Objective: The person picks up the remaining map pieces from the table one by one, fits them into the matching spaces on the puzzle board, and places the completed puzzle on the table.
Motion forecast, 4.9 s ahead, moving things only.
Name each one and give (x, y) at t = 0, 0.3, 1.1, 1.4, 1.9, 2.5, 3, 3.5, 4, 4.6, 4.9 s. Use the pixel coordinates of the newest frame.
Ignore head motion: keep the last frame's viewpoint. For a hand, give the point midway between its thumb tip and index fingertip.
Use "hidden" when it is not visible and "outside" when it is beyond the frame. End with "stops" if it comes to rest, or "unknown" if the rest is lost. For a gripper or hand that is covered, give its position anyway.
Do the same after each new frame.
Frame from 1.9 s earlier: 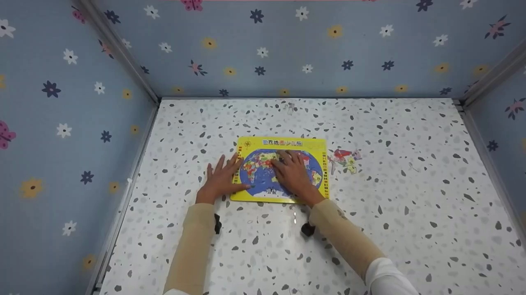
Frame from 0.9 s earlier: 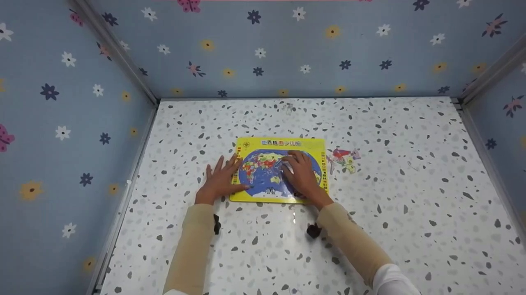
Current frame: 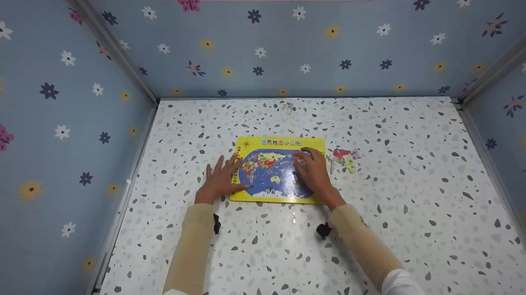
red map puzzle piece: (341, 153) (341, 153) (341, 153) (340, 153) (339, 153) (338, 152) (339, 152) (338, 151) (340, 150) (334, 148) (328, 148)
right hand: (288, 155) (293, 155) (310, 152) (318, 149) (326, 149) (333, 149) (334, 149) (333, 147) (335, 147) (328, 145) (323, 146)

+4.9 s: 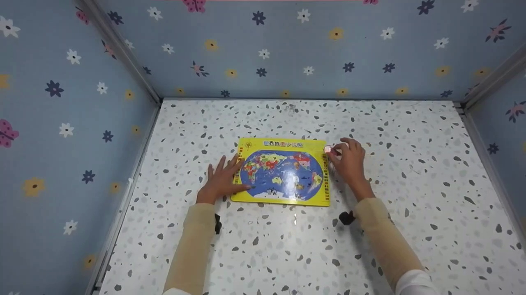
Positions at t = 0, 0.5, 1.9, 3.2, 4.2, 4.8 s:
red map puzzle piece: (330, 150) (317, 152) (300, 157) stops
right hand: (325, 148) (312, 149) (296, 153) (296, 157) (300, 157) (312, 159)

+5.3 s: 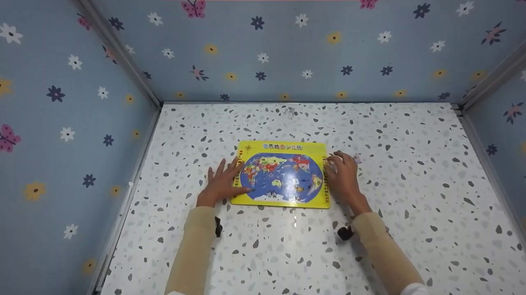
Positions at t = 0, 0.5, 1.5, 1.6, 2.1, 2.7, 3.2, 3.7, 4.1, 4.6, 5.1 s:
small map puzzle piece: hidden hidden (339, 163) (339, 163) (338, 163) (338, 163) (337, 161) (329, 158) (321, 158) (313, 158) (308, 159)
right hand: (320, 159) (329, 159) (330, 159) (330, 159) (330, 159) (331, 158) (330, 156) (323, 155) (314, 155) (307, 154) (301, 155)

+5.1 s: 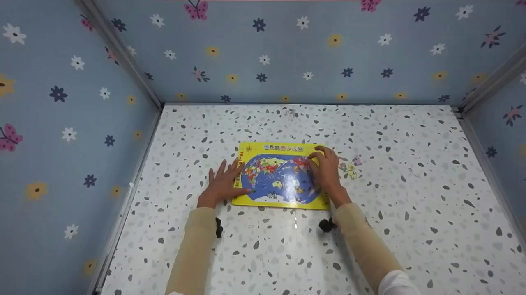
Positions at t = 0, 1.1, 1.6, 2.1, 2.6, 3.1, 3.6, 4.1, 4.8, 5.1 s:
small map puzzle piece: (308, 161) (295, 162) (293, 162) (293, 162) hidden hidden hidden hidden hidden hidden
right hand: (302, 156) (289, 157) (286, 157) (287, 157) (287, 160) stops

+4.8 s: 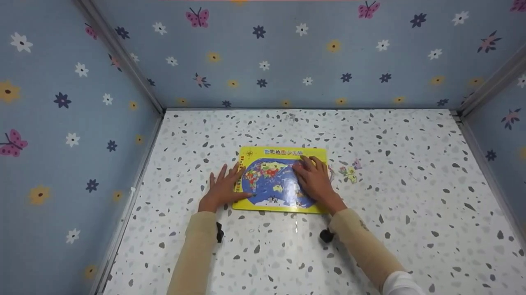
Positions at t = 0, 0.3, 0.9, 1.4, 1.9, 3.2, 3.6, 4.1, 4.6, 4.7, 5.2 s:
right hand: (288, 166) (287, 166) (290, 164) (297, 165) (305, 165) (328, 164) (334, 163) (341, 163) (350, 164) stops

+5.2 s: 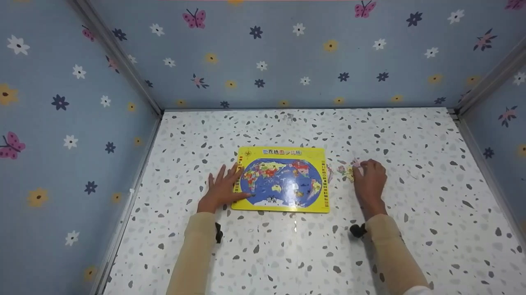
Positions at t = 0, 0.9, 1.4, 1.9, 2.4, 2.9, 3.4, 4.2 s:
pale pink map puzzle piece: (356, 163) (356, 163) (356, 163) (359, 164) (357, 161) (352, 160) (344, 160) (333, 161)
right hand: (352, 162) (353, 162) (353, 163) (354, 161) (352, 159) (347, 158) (340, 157) (330, 158)

